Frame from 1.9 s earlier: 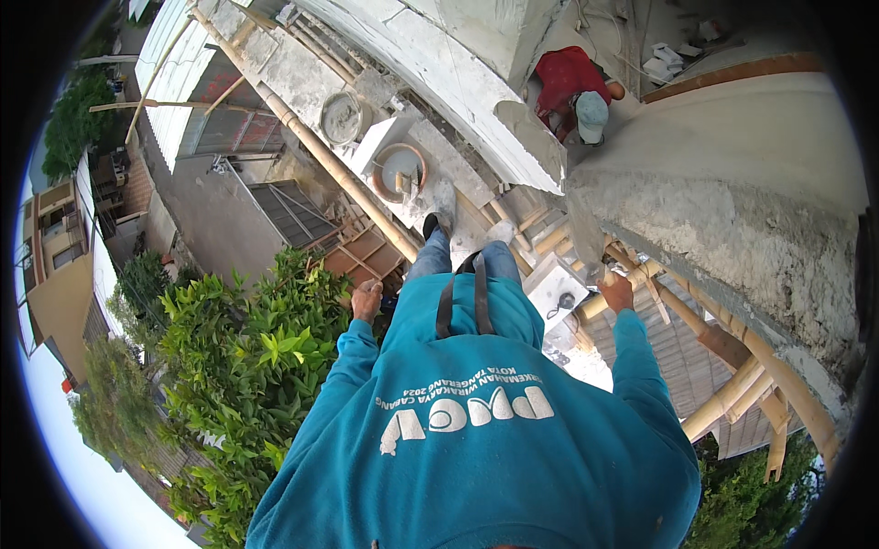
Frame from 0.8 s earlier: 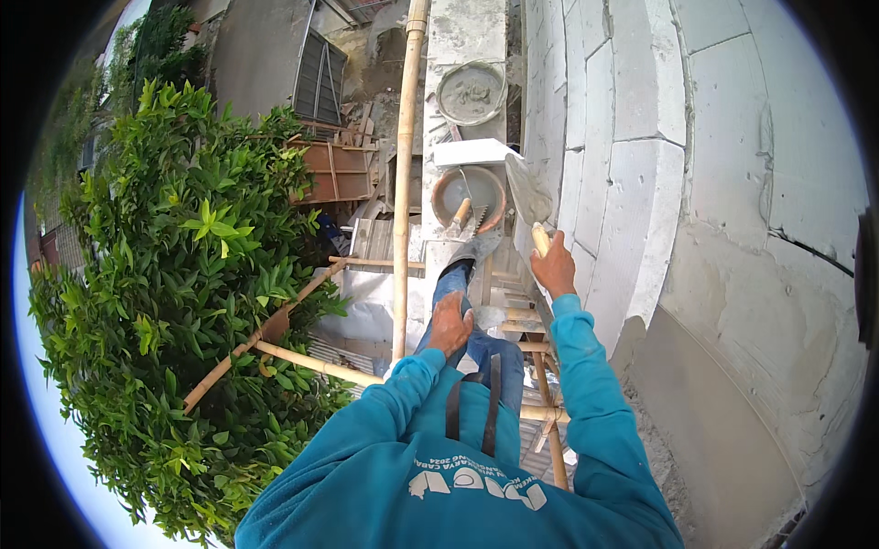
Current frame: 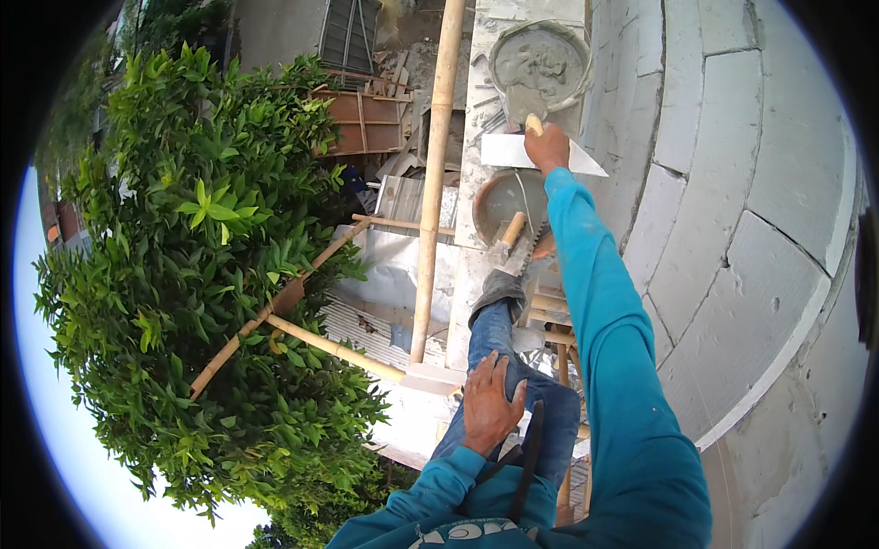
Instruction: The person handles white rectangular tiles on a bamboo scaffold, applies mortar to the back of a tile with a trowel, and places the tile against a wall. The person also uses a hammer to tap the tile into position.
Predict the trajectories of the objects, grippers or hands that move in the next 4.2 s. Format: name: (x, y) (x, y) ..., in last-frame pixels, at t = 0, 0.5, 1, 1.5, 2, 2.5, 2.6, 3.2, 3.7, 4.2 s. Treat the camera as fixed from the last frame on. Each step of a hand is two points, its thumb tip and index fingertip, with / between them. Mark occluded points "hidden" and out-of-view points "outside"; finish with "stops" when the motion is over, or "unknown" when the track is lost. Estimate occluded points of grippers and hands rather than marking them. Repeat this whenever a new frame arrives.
pointed trowel with wooden handle: (526, 108) (547, 109) (637, 322) (656, 466) (647, 461) (649, 455) (642, 467) (681, 422) (665, 449) (640, 475)
left hand: (523, 385)/(504, 358) (519, 380)/(502, 354) (507, 368)/(497, 344) (488, 366)/(481, 341) (428, 354)/(423, 332) (426, 336)/(422, 305) (426, 338)/(422, 307) (403, 313)/(400, 284) (425, 333)/(420, 306) (426, 336)/(422, 307)
right hand: (531, 130)/(541, 134) (552, 159)/(565, 153) (594, 402)/(625, 383) (589, 504)/(614, 503) (582, 482)/(616, 483) (592, 481)/(578, 469) (586, 495)/(571, 482) (631, 456)/(607, 439) (608, 484)/(594, 471) (600, 503)/(582, 492)

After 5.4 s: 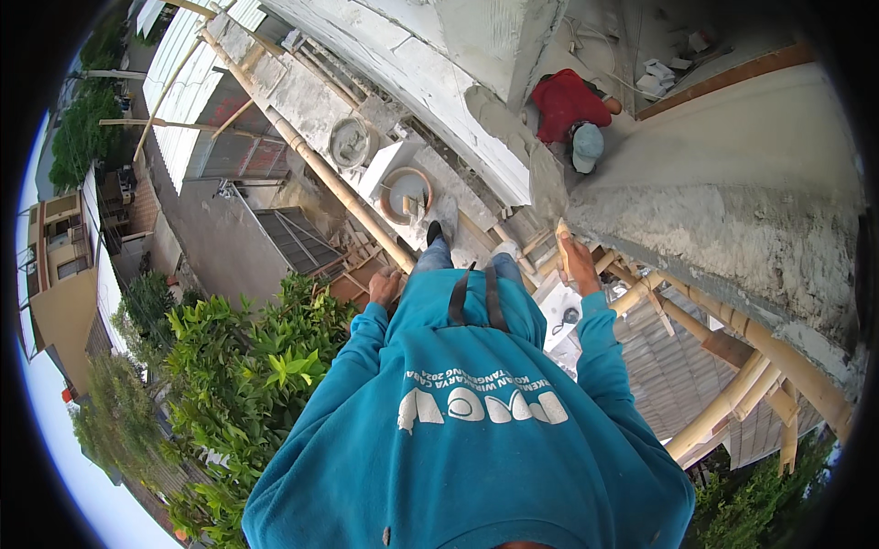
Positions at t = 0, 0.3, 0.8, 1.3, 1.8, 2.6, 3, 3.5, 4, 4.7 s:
pointed trowel with wooden handle: (549, 192) (577, 206) (503, 190) (445, 193) (447, 199) (447, 158) (357, 131) (362, 151) (372, 140) (384, 138)
white angle-cut block: (385, 166) (385, 166) (385, 166) (385, 166) (389, 168) (369, 174) (335, 207) (337, 227) (337, 204) (338, 177)
left hand: (397, 273)/(394, 270) (405, 273)/(400, 273) (405, 258)/(401, 260) (378, 176)/(377, 186) (379, 158)/(384, 166) (358, 177)/(362, 186) (339, 216)/(334, 232) (345, 236)/(334, 252) (353, 227)/(329, 228) (346, 206)/(323, 195)
right hand: (564, 235)/(556, 250) (600, 242)/(591, 259) (525, 237)/(534, 243) (457, 216)/(472, 218) (453, 222)/(467, 227) (456, 181)/(469, 182) (378, 130)/(378, 123) (376, 147)/(382, 145) (396, 142)/(394, 133) (415, 143)/(408, 131)

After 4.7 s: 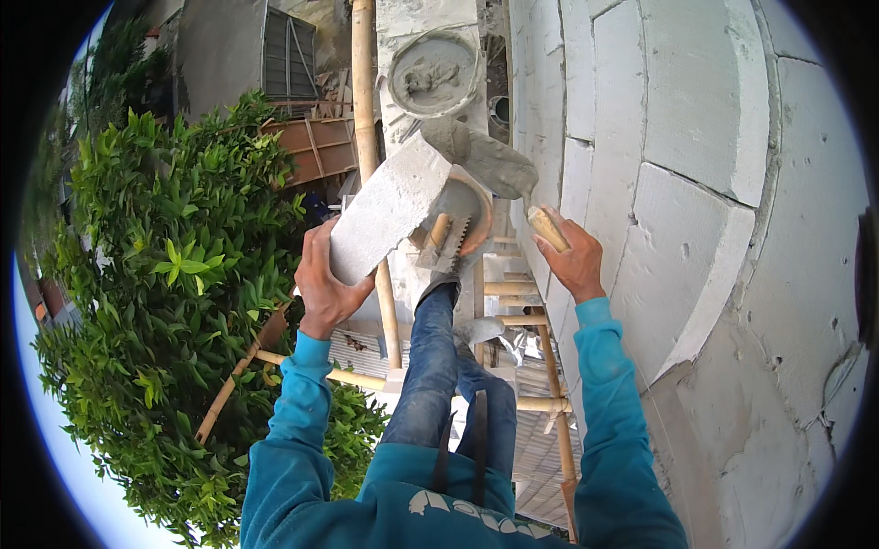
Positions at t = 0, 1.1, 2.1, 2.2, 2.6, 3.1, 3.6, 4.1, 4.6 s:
pointed trowel with wooden handle: (505, 172) (504, 202) (542, 242) (543, 238) (523, 240) (586, 198) (478, 327) (408, 341) (502, 320)
white angle-cut block: (389, 209) (382, 233) (412, 292) (412, 301) (415, 338) (404, 355) (377, 317) (395, 287) (409, 322)
left hand: (368, 268)/(338, 219) (368, 297)/(329, 240) (368, 320)/(352, 264) (356, 327)/(350, 268) (339, 370)/(344, 288) (334, 395)/(336, 304) (363, 350)/(334, 290) (391, 338)/(338, 289) (387, 376)/(339, 305)
right hand: (539, 240)/(547, 210) (537, 292)/(545, 261) (553, 339)/(577, 305) (564, 336)/(590, 303) (578, 277)/(591, 265) (602, 267)/(616, 258) (486, 429)/(471, 431) (430, 469)/(422, 456) (544, 430)/(545, 399)

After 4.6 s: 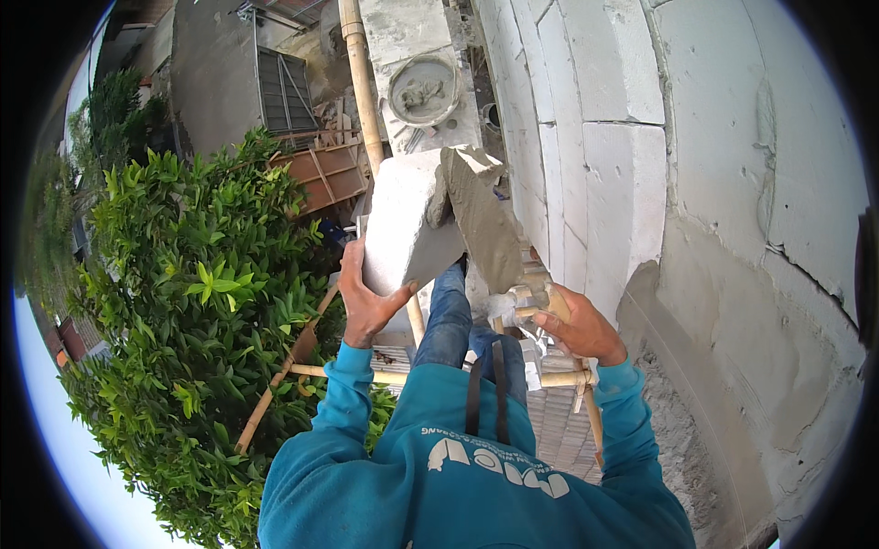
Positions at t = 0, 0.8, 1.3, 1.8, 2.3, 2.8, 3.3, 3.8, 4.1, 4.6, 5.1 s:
pointed trowel with wooden handle: (493, 247) (516, 235) (522, 189) (455, 222) (492, 154) (432, 102) stops
white angle-cut block: (423, 220) (413, 218) (412, 224) (411, 228) (393, 232) (397, 234) (493, 240) (539, 303) (595, 377) (646, 391) (649, 362)
left hand: (413, 284)/(377, 238) (395, 287)/(361, 233) (396, 289)/(363, 238) (397, 276)/(367, 229) (386, 294)/(353, 256) (407, 291)/(364, 258) (462, 288)/(443, 262) (528, 378)/(522, 354) (508, 394)/(518, 367) (451, 356)/(447, 330) (447, 350)/(441, 326)
right hand: (536, 318)/(538, 305) (550, 298)/(565, 273) (545, 249)/(554, 226) (494, 272)/(494, 289) (499, 181)/(508, 199) (462, 231)/(478, 214) (448, 266)/(490, 279) (509, 334)/(549, 332) (572, 413)/(613, 408) (642, 407)/(680, 393) (650, 370)/(687, 350)

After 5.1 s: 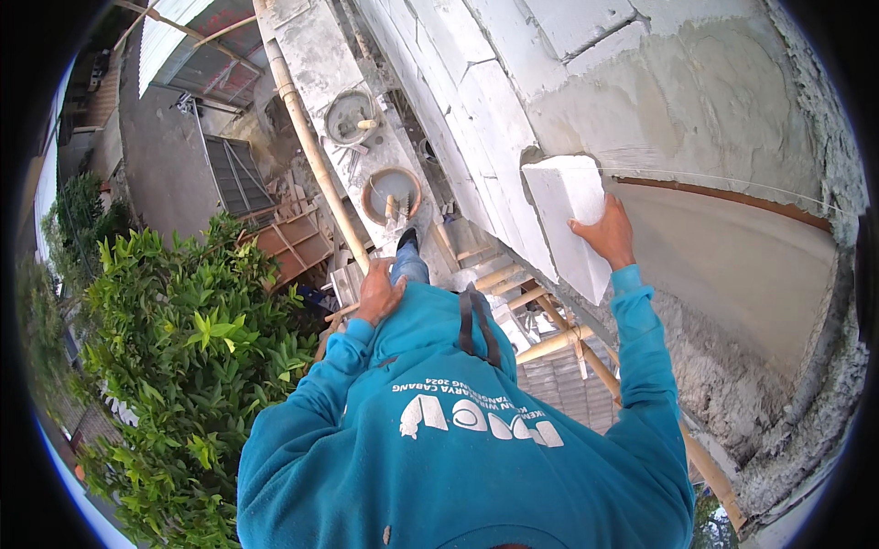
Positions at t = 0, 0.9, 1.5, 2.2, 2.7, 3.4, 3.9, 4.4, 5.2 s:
white angle-cut block: (570, 220) (570, 208) (567, 211) (569, 215) (569, 217) (569, 222) (567, 224) (542, 205) (565, 228)
left hand: (404, 279)/(394, 261) (556, 203)/(528, 178) (575, 186)/(554, 168) (577, 192)/(555, 170) (578, 196)/(553, 174) (579, 201)/(546, 179) (577, 197)/(548, 164) (548, 163)/(535, 152) (554, 169)/(540, 155)
right hand: (573, 223)/(600, 198) (565, 226)/(606, 190) (579, 269)/(613, 235) (580, 275)/(615, 241) (580, 277)/(614, 244) (581, 281)/(612, 249) (597, 282)/(627, 265) (613, 172)/(655, 168) (598, 184)/(637, 188)

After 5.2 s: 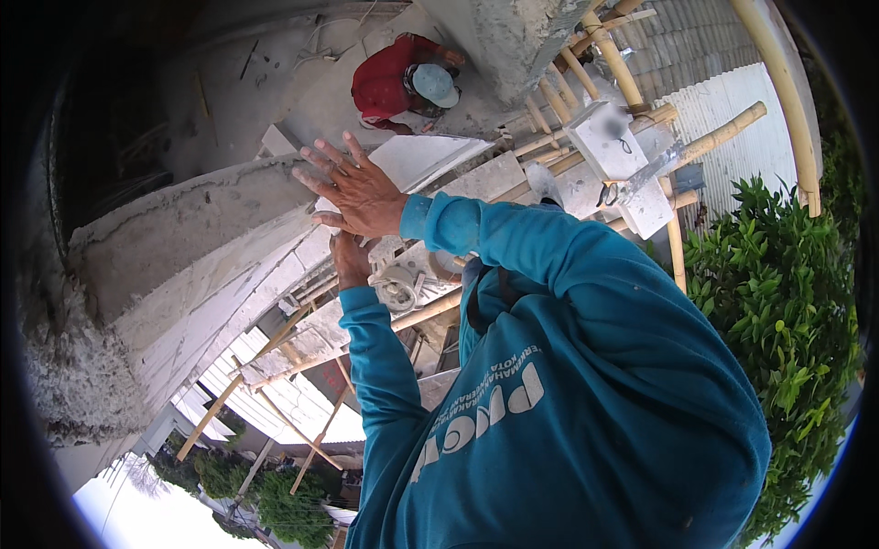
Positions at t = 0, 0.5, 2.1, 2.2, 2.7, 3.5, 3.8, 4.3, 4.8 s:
white angle-cut block: (405, 165) (402, 169) (395, 175) (393, 176) (386, 178) (389, 171) (379, 169) stops
left hand: (345, 213)/(348, 207) (348, 203)/(351, 204) (344, 209)/(346, 211) (343, 207)/(346, 209) (341, 206)/(344, 215) (341, 195)/(348, 205) (429, 245)/(425, 251) (490, 266)/(488, 274) (487, 264)/(484, 275)

